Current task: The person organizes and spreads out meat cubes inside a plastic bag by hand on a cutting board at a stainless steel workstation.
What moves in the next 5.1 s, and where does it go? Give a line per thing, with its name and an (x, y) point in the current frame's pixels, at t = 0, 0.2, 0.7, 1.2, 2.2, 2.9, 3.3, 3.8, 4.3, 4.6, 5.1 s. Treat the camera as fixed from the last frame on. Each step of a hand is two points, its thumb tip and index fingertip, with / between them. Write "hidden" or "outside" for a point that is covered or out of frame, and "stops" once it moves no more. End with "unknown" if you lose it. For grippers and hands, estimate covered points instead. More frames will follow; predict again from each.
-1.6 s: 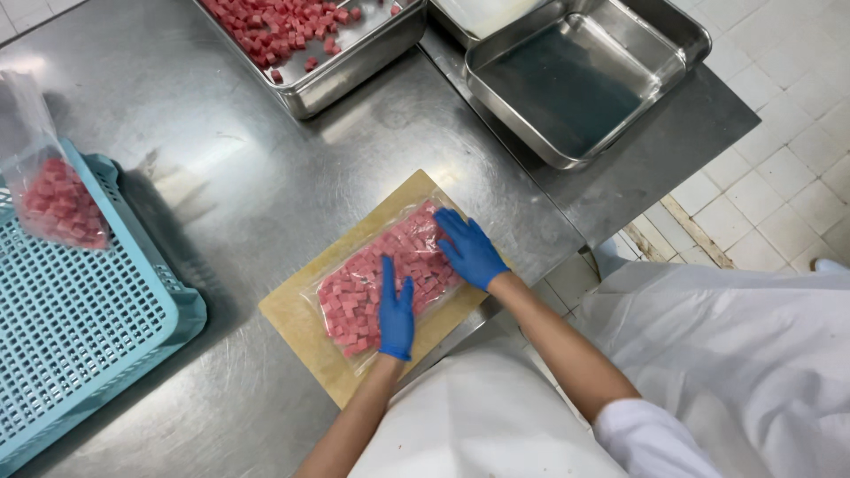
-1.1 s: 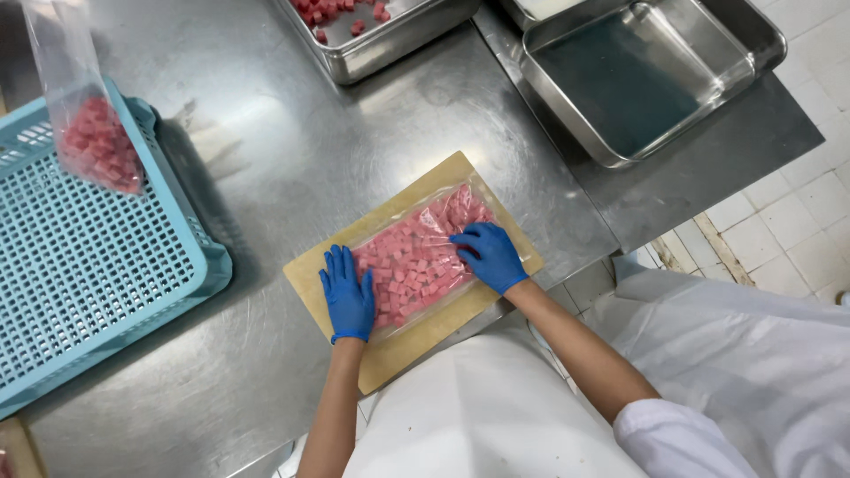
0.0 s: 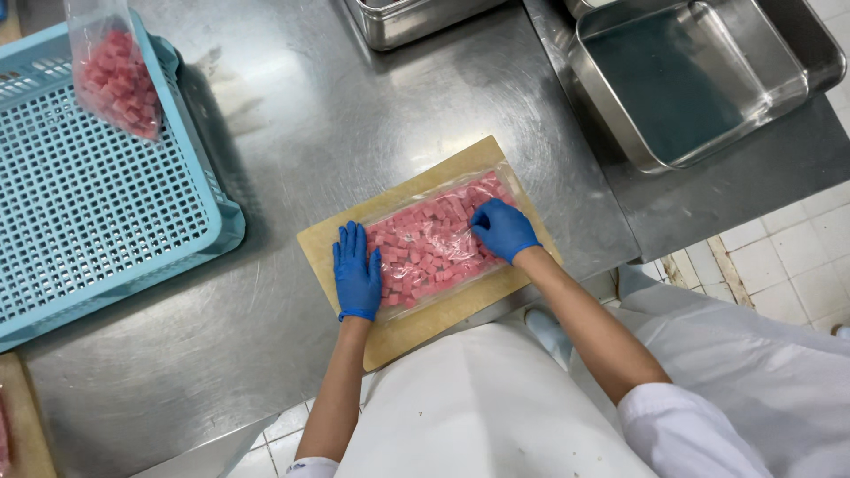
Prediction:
clear plastic bag of meat cubes: (429, 242) (432, 242) (431, 243) (447, 240) (435, 242) (432, 243) (439, 235) (443, 248) (441, 249) (443, 244) (441, 241)
left hand: (376, 252)/(362, 227) (376, 252)/(363, 227) (377, 252)/(363, 227) (391, 252)/(380, 224) (481, 265)/(476, 229) (479, 263)/(475, 228) (470, 218)/(468, 206) (464, 196)/(470, 198) (454, 174)/(456, 179) (393, 201)/(396, 200) (349, 219)/(346, 208)
right hand: (473, 228)/(474, 223) (480, 228)/(481, 220) (484, 222)/(493, 186) (528, 258)/(530, 227) (502, 264)/(507, 231) (501, 262)/(505, 230) (507, 254)/(499, 230) (486, 244)/(484, 202) (512, 311)/(505, 282) (542, 271)/(544, 259) (523, 283)/(557, 265)

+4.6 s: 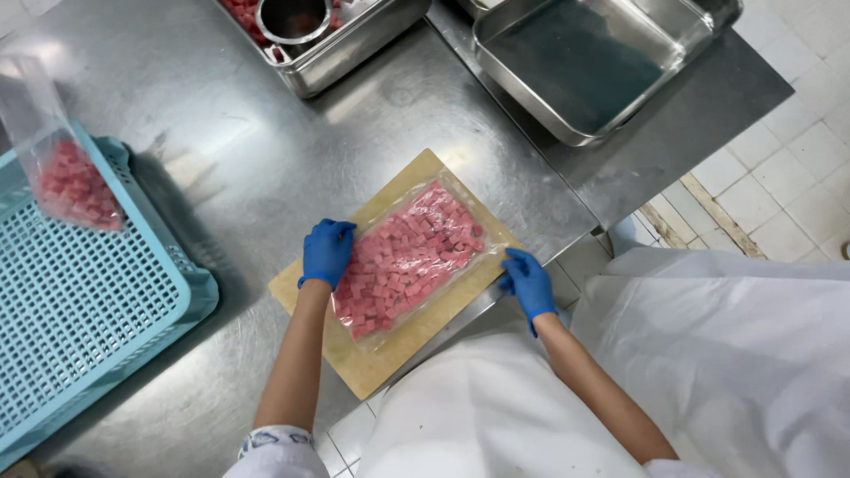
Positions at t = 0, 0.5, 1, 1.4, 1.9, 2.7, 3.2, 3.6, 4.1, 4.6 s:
clear plastic bag of meat cubes: (405, 260) (403, 258) (373, 228) (385, 226) (382, 227) (383, 219) (380, 225) (380, 221) stops
tan cutting board: (396, 271) (408, 267) (381, 240) (393, 235) stops
left hand: (348, 232)/(352, 229) (311, 258)/(308, 249) (325, 303)/(313, 302) (375, 320)/(362, 314) (450, 298)/(444, 254) (449, 282)/(446, 245) (451, 282)/(446, 243) (447, 273)/(447, 241) (452, 268)/(448, 232) (440, 287)/(419, 241)
right hand: (504, 262)/(505, 251) (488, 279)/(519, 253) (430, 173)/(444, 149) (482, 234)/(472, 216) (461, 277)/(460, 266) (458, 268)/(461, 259) (450, 272)/(452, 259) (451, 263)/(455, 255) stops

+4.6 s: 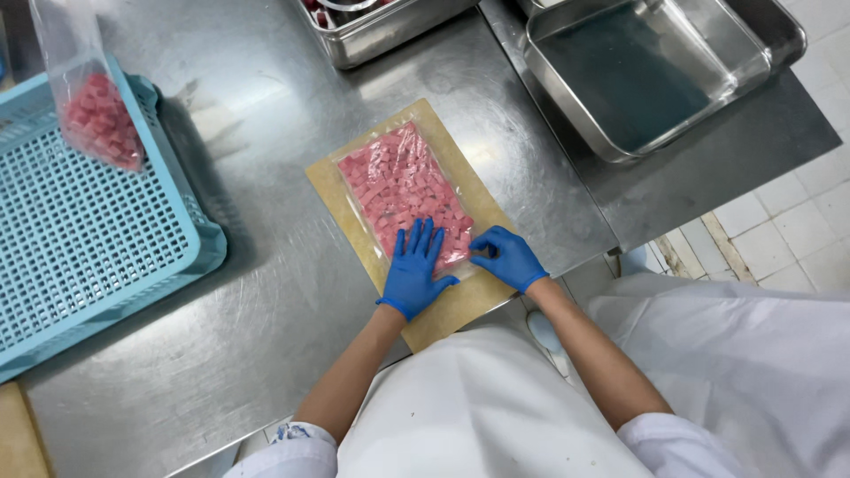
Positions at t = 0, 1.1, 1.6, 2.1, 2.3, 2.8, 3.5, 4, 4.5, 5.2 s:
left hand: (457, 282)/(443, 232) (423, 287)/(397, 258) (421, 291)/(400, 256) (457, 270)/(448, 221) (458, 266)/(452, 223) (462, 265)/(464, 224) (460, 251)/(463, 224) (457, 253)/(461, 225) (462, 265)/(460, 226) (463, 262)/(464, 222)
right hand: (472, 259)/(474, 247) (422, 280)/(415, 260) (431, 275)/(430, 261) (463, 254)/(473, 243) (467, 256)/(478, 243) (473, 252)/(473, 242) (466, 234)/(476, 223) (470, 234)/(478, 225) stops

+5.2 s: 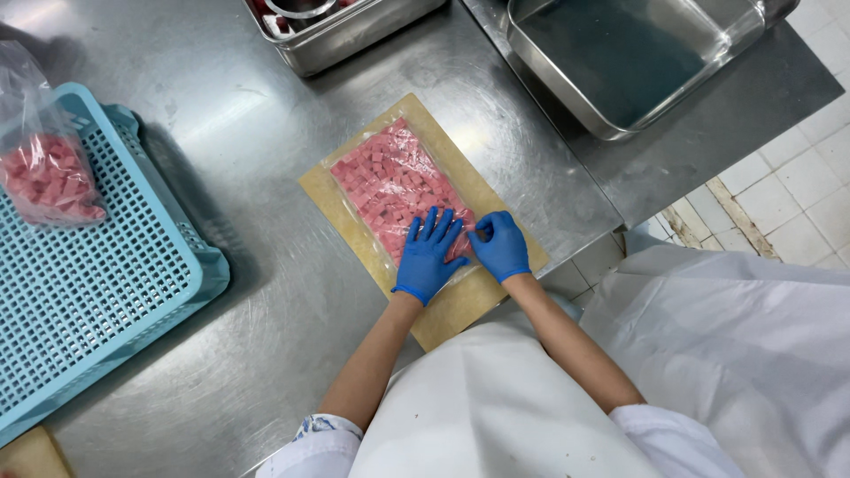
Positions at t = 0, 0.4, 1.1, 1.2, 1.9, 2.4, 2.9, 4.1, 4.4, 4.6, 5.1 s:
left hand: (466, 260)/(462, 220) (468, 261)/(463, 222) (465, 255)/(460, 218) (464, 265)/(447, 214) (457, 258)/(449, 221) (460, 258)/(449, 221) (456, 255)/(452, 219) (465, 254)/(456, 213) (454, 272)/(435, 229) (451, 266)/(431, 221) (445, 273)/(431, 232)
right hand: (470, 232)/(480, 226) (474, 229)/(482, 229) (471, 244)/(480, 234) (471, 245)/(480, 236) (468, 246)/(478, 236) (467, 238)/(475, 228) (481, 238)/(480, 225) (475, 236)/(472, 220) (476, 237)/(469, 223) (442, 255)/(437, 243) (447, 260)/(439, 251)

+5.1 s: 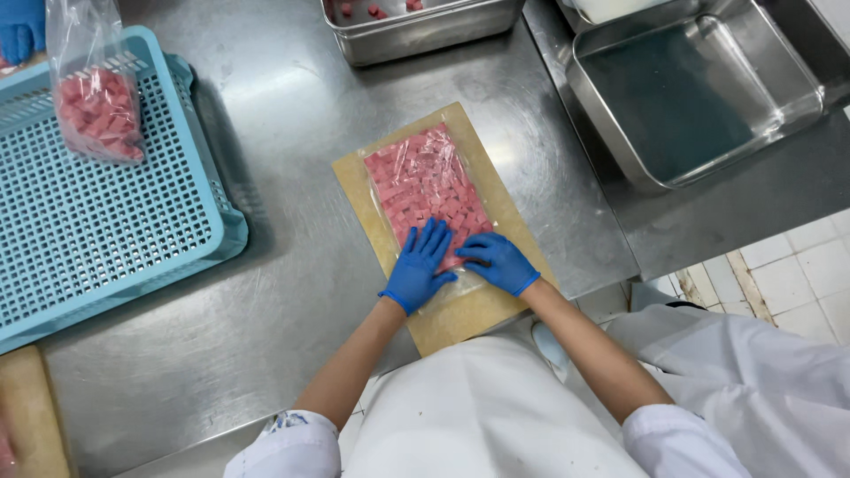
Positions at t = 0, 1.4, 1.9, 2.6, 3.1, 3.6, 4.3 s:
left hand: (457, 276)/(452, 233) (430, 274)/(423, 241) (470, 261)/(474, 224) (480, 259)/(486, 212) (485, 236)/(492, 205) (495, 241)/(495, 201) (447, 271)/(446, 233)
right hand: (462, 264)/(456, 253) (458, 262)/(452, 242) (469, 250)/(469, 235) (501, 249)/(505, 226) (490, 232)/(498, 220) (495, 236)/(500, 222) (454, 258)/(451, 246)

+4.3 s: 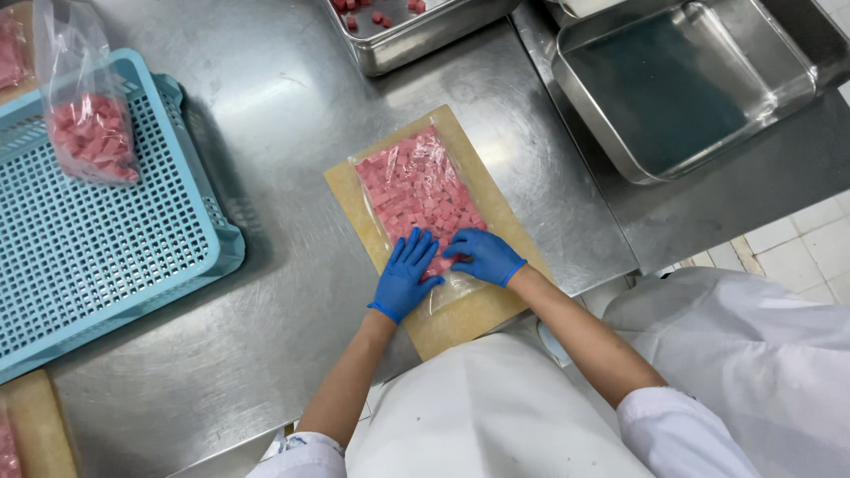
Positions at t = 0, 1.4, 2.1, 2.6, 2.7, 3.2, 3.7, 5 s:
left hand: (443, 280)/(439, 242) (437, 269)/(428, 240) (468, 265)/(469, 226) (468, 256)/(471, 223) (468, 256)/(473, 224) (447, 274)/(439, 233) stops
right hand: (448, 267)/(445, 255) (440, 263)/(436, 257) (476, 246)/(475, 239) (479, 243)/(482, 226) (479, 243)/(482, 231) (461, 254)/(458, 242) (468, 253)/(464, 235) (444, 268)/(443, 249)

